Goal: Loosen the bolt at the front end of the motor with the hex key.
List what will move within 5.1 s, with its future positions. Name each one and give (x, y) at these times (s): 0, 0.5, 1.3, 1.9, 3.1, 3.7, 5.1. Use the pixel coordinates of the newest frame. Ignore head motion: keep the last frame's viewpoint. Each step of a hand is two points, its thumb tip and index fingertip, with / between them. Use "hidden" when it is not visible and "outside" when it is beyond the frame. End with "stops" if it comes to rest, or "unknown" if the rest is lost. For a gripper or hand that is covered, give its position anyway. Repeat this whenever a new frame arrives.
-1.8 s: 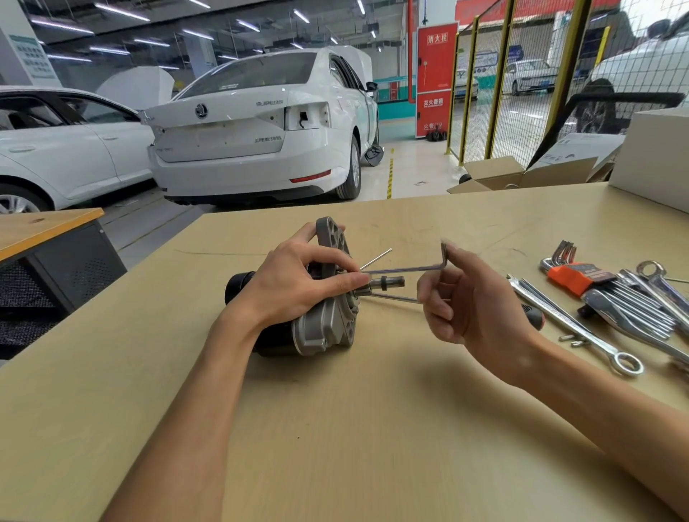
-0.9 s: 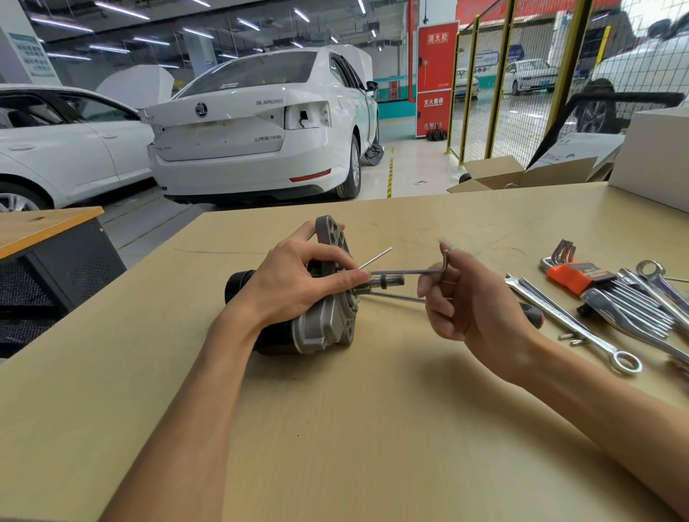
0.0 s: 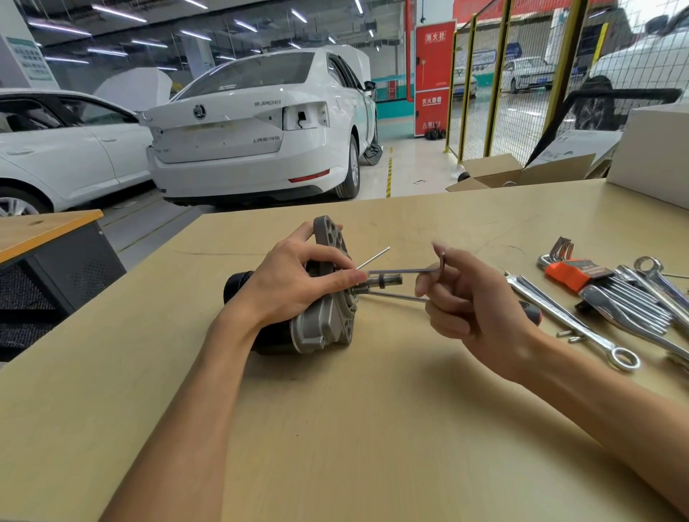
right hand: (428, 246)/(417, 292) (432, 280)/(406, 281) (430, 274)/(404, 279) (431, 274)/(408, 286) (431, 273)/(404, 281) (430, 254)/(416, 294) (430, 249)/(411, 287)

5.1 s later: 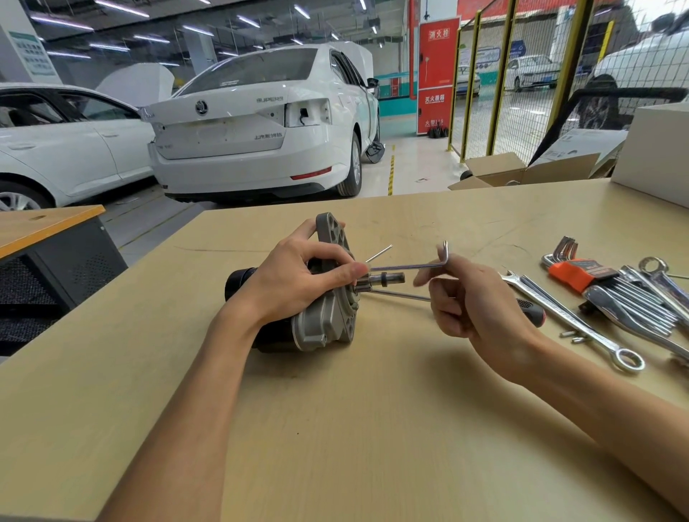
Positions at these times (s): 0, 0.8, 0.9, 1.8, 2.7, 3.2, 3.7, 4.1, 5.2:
left hand: (367, 269)/(362, 279) (367, 271)/(364, 278) (368, 272)/(365, 277) (370, 277)/(362, 278) (366, 278)/(362, 276) (374, 274)/(364, 273) (372, 271)/(365, 272) (367, 274)/(363, 271) (352, 270)/(362, 266)
right hand: (434, 247)/(414, 285) (433, 259)/(409, 273) (435, 246)/(413, 288) (436, 275)/(408, 284) (428, 267)/(399, 266) (411, 272)/(402, 281) (412, 266)/(413, 296) (431, 247)/(429, 304) (429, 272)/(405, 282)

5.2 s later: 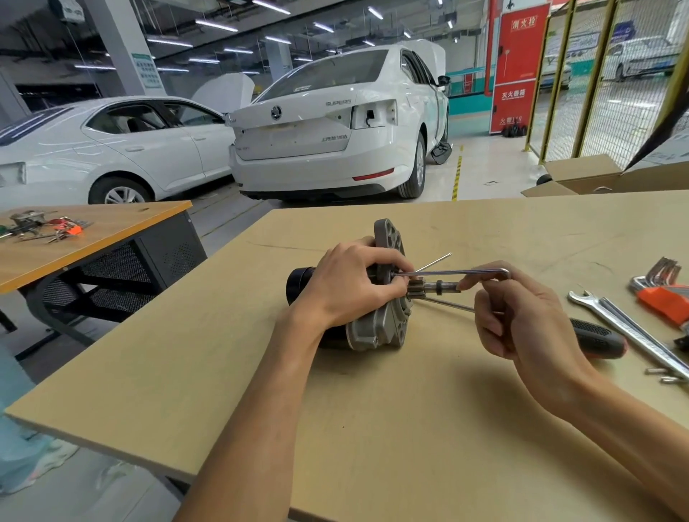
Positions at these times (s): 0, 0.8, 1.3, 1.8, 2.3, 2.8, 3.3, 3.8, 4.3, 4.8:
left hand: (406, 276)/(417, 273) (417, 279)/(417, 278) stops
right hand: (489, 285)/(460, 293) (488, 269)/(473, 305) (493, 263)/(474, 311) (501, 265)/(484, 306) (482, 287)/(454, 291) (483, 274)/(472, 298) (497, 266)/(479, 306) (483, 285)/(458, 284) (497, 255)/(482, 307) (488, 292)/(460, 295)

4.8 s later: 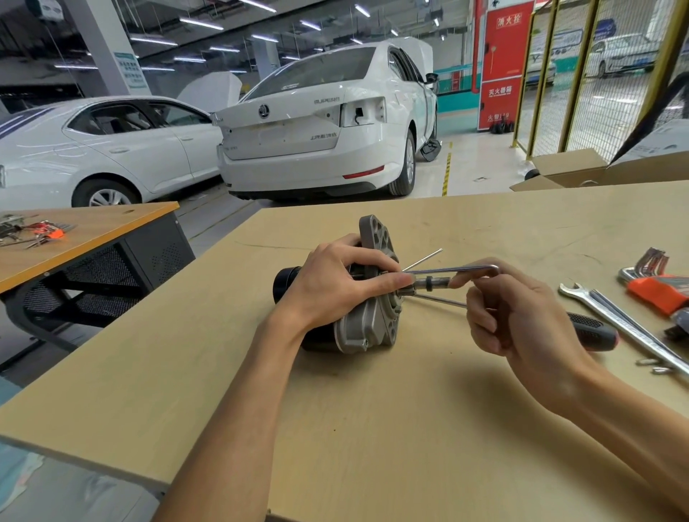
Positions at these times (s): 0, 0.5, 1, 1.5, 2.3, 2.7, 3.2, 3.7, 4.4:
right hand: (479, 287)/(451, 291) (486, 258)/(471, 303) (477, 292)/(451, 297) (474, 272)/(469, 293) (483, 269)/(466, 298) (474, 286)/(450, 300) (480, 257)/(464, 300) (480, 282)/(452, 296) (482, 258)/(468, 304)

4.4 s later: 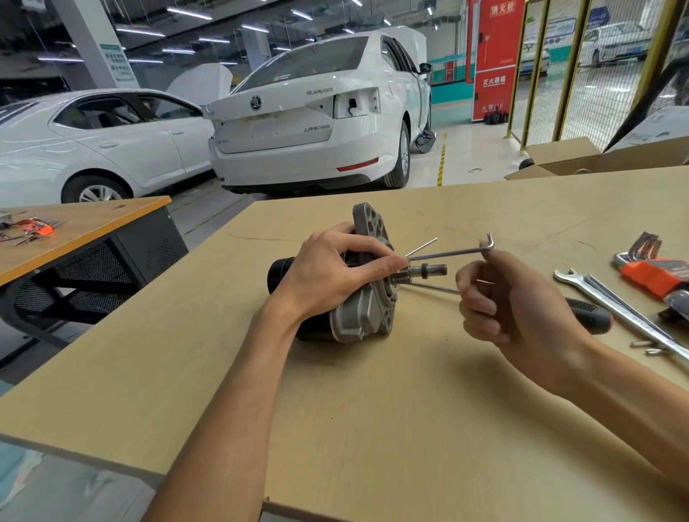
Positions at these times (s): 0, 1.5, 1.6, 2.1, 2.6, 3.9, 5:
right hand: (477, 244)/(464, 290) (483, 232)/(465, 288) (479, 245)/(461, 288) (471, 263)/(444, 264) (482, 230)/(467, 292) (482, 240)/(459, 279) (484, 234)/(463, 280)

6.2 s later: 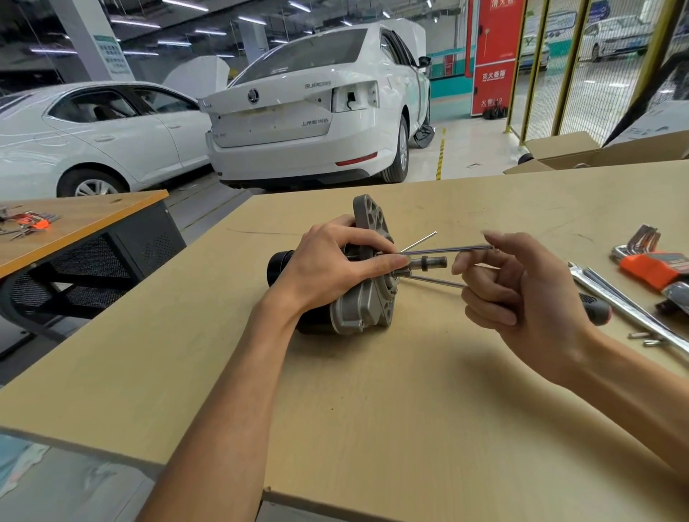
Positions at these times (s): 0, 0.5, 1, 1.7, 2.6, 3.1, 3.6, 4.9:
right hand: (480, 237)/(459, 274) (471, 264)/(447, 273) (476, 247)/(453, 258) (479, 266)/(450, 273) (482, 229)/(464, 277) (476, 270)/(445, 277) (481, 237)/(459, 277) (482, 224)/(458, 282)

